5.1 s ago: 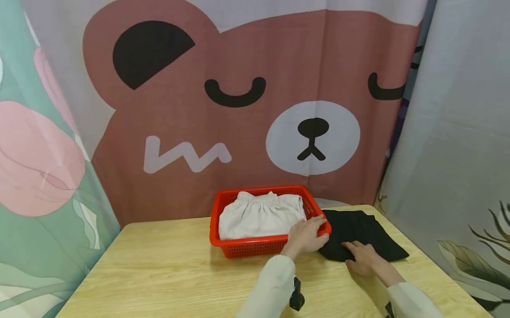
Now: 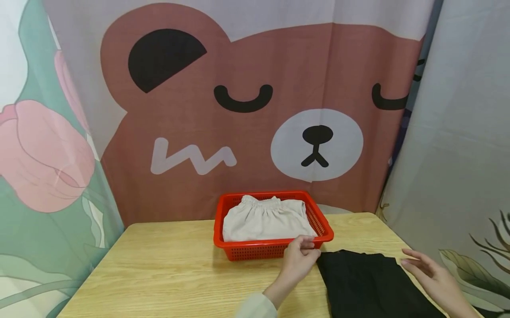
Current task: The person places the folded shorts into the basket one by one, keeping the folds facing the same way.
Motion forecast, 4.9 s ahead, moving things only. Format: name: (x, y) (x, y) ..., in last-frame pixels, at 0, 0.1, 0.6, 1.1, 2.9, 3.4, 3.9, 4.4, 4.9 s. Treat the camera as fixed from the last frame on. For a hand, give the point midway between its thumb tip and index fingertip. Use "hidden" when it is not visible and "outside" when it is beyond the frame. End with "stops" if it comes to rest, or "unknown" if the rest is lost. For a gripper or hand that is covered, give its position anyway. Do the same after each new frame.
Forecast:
folded black shorts: (371, 285) (371, 285) (371, 285) (371, 285) (369, 287) (369, 286) (380, 283) (387, 274) (385, 266)
left hand: (321, 246) (320, 249) (325, 265) (332, 277) (345, 274) (346, 279) (354, 274) (355, 256) (350, 247)
right hand: (405, 256) (406, 257) (407, 268) (411, 280) unknown

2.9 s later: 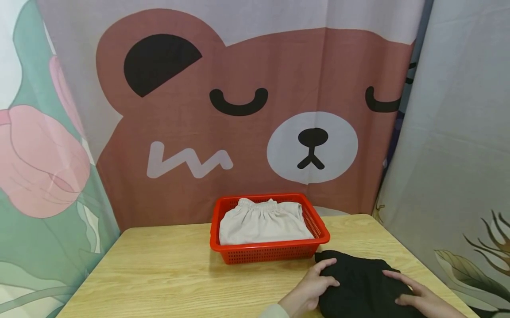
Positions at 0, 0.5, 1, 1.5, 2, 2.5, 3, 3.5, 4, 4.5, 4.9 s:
folded black shorts: (365, 288) (365, 287) (376, 284) (382, 275) (380, 266) (360, 251) (330, 237) (304, 230) (288, 221) (279, 215) (274, 212)
left hand: (341, 276) (343, 280) (350, 275) (350, 257) (346, 248) (325, 236) (300, 225) (277, 219) (261, 213) (253, 208) (250, 204)

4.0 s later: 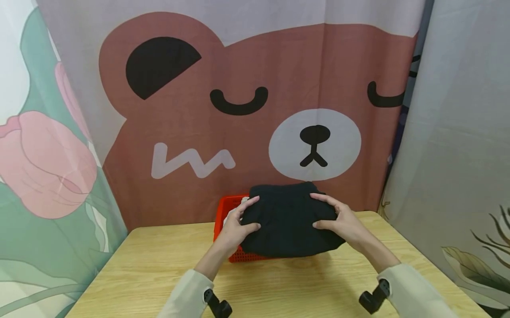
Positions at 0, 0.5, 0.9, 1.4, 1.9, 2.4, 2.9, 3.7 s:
folded black shorts: (288, 219) (280, 213) (275, 210) (273, 209) (271, 214) (270, 217) stops
left hand: (262, 211) (254, 206) (252, 203) (249, 204) (248, 209) (247, 215) (247, 218) (248, 220)
right hand: (313, 210) (304, 204) (300, 202) (296, 202) (295, 207) (294, 211) (295, 216) (296, 219)

